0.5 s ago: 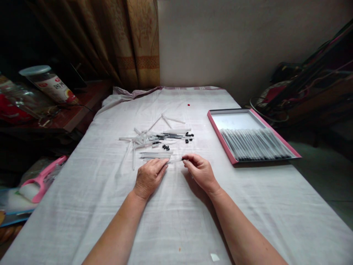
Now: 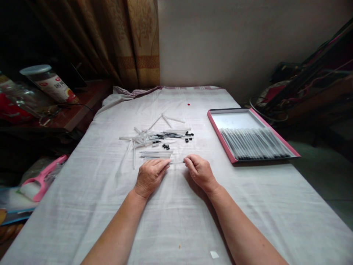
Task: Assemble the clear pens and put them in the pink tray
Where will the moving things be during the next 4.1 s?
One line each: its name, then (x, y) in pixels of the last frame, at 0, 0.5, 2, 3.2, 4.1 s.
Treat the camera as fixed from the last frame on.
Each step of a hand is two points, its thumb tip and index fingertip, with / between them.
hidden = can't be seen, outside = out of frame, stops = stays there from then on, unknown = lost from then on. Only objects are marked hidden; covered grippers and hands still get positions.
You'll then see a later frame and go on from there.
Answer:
clear pen barrel: (173, 163) (173, 163) (173, 163) (175, 159) (185, 153)
left hand: (169, 167)/(171, 161) (168, 167)/(171, 161) (168, 167)/(171, 162) (164, 164)/(165, 162) (156, 146)/(156, 145)
right hand: (184, 159)/(185, 166) (185, 162)/(181, 160) (186, 161)/(186, 165) (189, 155)/(188, 155) (190, 156)/(187, 159)

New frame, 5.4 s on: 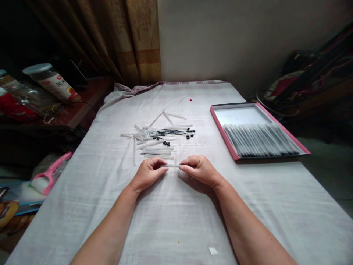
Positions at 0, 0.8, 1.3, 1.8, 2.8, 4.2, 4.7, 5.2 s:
clear pen barrel: (175, 166) (244, 132) hidden hidden hidden hidden hidden hidden
clear pen cap: (165, 166) (238, 124) hidden hidden hidden hidden hidden hidden
black ink refill: hidden hidden hidden hidden (178, 133) (187, 148) (163, 154) (163, 154)
left hand: (168, 169)/(167, 167) (165, 162)/(165, 154) (164, 161)/(165, 156) (161, 157)/(165, 160) (163, 159)/(164, 155) stops
right hand: (180, 168)/(178, 170) (251, 137)/(249, 135) (245, 139)/(243, 137) (195, 126)/(193, 122) (190, 136)/(188, 137) (205, 138)/(205, 141) (190, 144)/(186, 138) (194, 141)/(193, 141)

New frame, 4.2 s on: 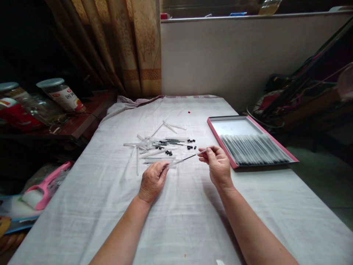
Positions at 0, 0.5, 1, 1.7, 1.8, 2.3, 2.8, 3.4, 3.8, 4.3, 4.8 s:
clear pen barrel: (170, 166) (169, 162) (169, 162) (174, 165) (175, 166) (176, 167) (176, 168) (176, 167) (177, 166) (178, 164) (175, 170)
black ink refill: (190, 157) (167, 163) (167, 163) hidden hidden hidden hidden hidden hidden hidden hidden
small black end plug: (195, 148) (195, 148) (196, 149) (185, 162) (186, 162) (188, 166) (187, 167) (188, 165) (189, 164) (190, 162) hidden
right hand: (206, 148)/(207, 150) (192, 152)/(188, 147) (195, 150)/(195, 151) (187, 164)/(183, 162) (187, 164)/(183, 160) (189, 164)/(185, 165) (189, 166)/(186, 166) (190, 166)/(187, 165) (191, 163)/(190, 166) (192, 161)/(191, 165) (180, 175)/(176, 169)

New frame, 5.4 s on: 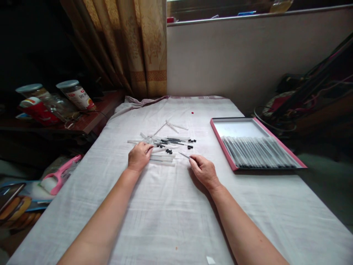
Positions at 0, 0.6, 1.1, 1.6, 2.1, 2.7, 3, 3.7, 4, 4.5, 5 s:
clear pen barrel: (189, 158) (187, 158) (180, 165) (180, 167) (178, 167) (175, 170) (177, 166) (246, 144) (244, 147) hidden hidden
clear pen cap: (151, 146) (158, 149) (166, 164) (167, 167) (168, 166) (169, 170) (169, 163) (240, 135) hidden hidden hidden
left hand: (151, 149)/(153, 148) (159, 152)/(158, 149) (166, 166)/(165, 164) (169, 169)/(168, 167) (169, 169)/(168, 167) (170, 170)/(171, 169) (170, 167)/(170, 164) (168, 166)/(169, 165) (168, 166)/(169, 164) (165, 163)/(167, 164) (163, 159)/(166, 163)
right hand: (190, 160)/(187, 159) (190, 161)/(186, 159) (185, 167)/(181, 165) (183, 168)/(180, 167) (182, 169)/(180, 168) (180, 171)/(177, 170) (181, 169)/(178, 167) (248, 147)/(248, 147) (246, 147)/(246, 148) (218, 144)/(215, 144) (186, 138)/(187, 138)

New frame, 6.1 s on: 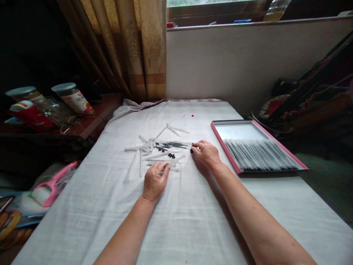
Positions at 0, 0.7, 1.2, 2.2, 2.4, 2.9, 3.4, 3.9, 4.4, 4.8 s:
clear pen barrel: (173, 162) (169, 159) (175, 161) (174, 161) (174, 162) (175, 163) (175, 163) (176, 164) (178, 167) (179, 167)
black ink refill: (179, 147) (183, 151) (200, 147) (172, 163) (171, 164) (173, 165) hidden hidden hidden hidden
small black end plug: hidden hidden hidden (195, 153) (195, 153) (197, 152) (186, 157) (186, 161) (190, 164) (190, 164)
left hand: (168, 167)/(169, 164) (166, 165)/(168, 160) (168, 167)/(170, 161) (169, 168)/(171, 163) (169, 169)/(171, 163) (169, 169)/(172, 164) (169, 169)/(173, 164) (170, 170)/(173, 165) (172, 171)/(175, 168) (172, 172)/(175, 168)
right hand: (193, 147)/(192, 148) (198, 148)/(197, 148) (219, 136)/(220, 138) (201, 150)/(197, 147) (200, 154)/(197, 149) (197, 152)/(193, 149) (186, 156)/(184, 154) (187, 160)/(184, 161) (191, 159)/(187, 162) (189, 164)/(189, 171)

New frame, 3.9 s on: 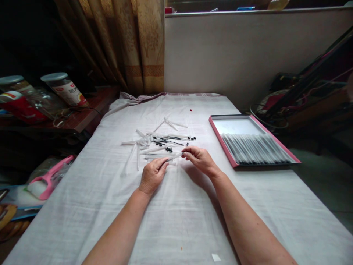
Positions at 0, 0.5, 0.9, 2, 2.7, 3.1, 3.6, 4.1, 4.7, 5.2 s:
clear pen barrel: (173, 158) (174, 160) (176, 161) (176, 161) (177, 163) (187, 149) (188, 150) (185, 157) (182, 161) (179, 168)
clear pen cap: hidden hidden hidden hidden hidden hidden (156, 136) (164, 159) (167, 162) (172, 168)
left hand: (167, 163)/(170, 159) (169, 165)/(172, 162) (169, 166)/(172, 162) (169, 166)/(172, 162) (171, 168)/(175, 163) (156, 153)/(158, 150) (158, 141)/(158, 139) (164, 161)/(165, 158) (166, 163)/(168, 161) (172, 169)/(174, 166)
right hand: (184, 154)/(181, 155) (188, 153)/(184, 156) (186, 158)/(186, 165) (188, 158)/(187, 161) (182, 164)/(179, 160) (197, 154)/(195, 155) (196, 155)/(192, 152) (195, 159)/(190, 158) (191, 161)/(188, 161) (185, 170)/(182, 172)

